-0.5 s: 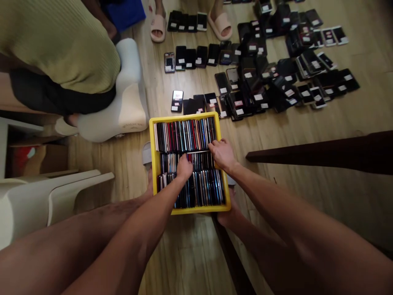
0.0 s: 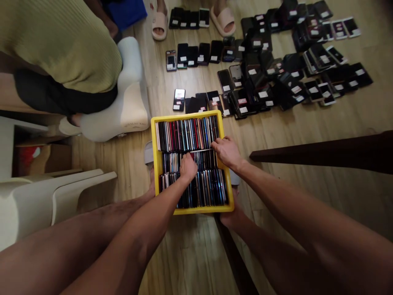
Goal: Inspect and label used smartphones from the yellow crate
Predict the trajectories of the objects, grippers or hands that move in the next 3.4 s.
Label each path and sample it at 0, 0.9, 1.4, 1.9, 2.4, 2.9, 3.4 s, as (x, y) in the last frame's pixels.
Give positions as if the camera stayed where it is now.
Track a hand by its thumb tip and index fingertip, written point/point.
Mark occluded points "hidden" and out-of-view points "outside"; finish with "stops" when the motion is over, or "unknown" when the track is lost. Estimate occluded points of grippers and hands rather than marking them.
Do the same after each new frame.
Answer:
thin silver-edged smartphone: (201, 151) (201, 153) (194, 143) (171, 154) (172, 154) (174, 154) (176, 153)
right hand: (216, 147)/(214, 149) (215, 152)/(212, 152) (208, 145)/(208, 145) (180, 162)/(180, 156) (181, 155)/(182, 152) (207, 157)/(205, 157) (187, 153)/(187, 153)

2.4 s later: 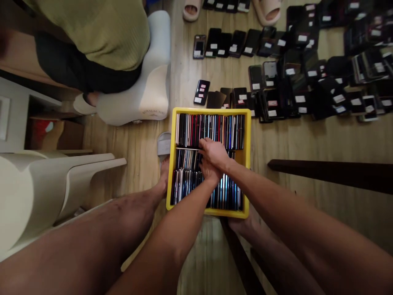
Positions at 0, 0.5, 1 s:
left hand: (216, 161)/(210, 152) (213, 162)/(210, 153) (189, 155)/(192, 152)
right hand: (200, 151)/(201, 148) (227, 158)/(225, 158) (207, 150)/(206, 151)

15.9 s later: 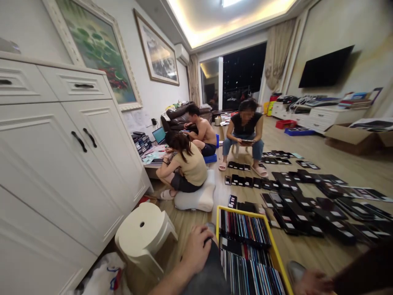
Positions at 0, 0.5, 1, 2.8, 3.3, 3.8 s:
left hand: (208, 242)/(216, 239) (208, 241)/(215, 238) (208, 239)/(213, 237) outside outside outside

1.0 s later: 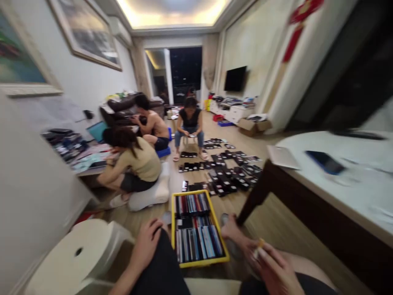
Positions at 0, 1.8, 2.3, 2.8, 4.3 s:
blue-framed smartphone with exposed back: (325, 162) (353, 159) (339, 163) hidden (204, 242)
left hand: (159, 228)/(164, 224) (328, 157)/(338, 159) (349, 163)/(341, 158) (325, 148)/(324, 138) (204, 224)/(200, 210)

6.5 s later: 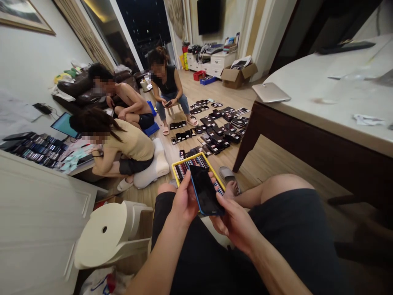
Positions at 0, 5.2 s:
blue-framed smartphone with exposed back: (206, 191) (193, 191)
right hand: (215, 192)/(215, 214) (272, 160)/(267, 157)

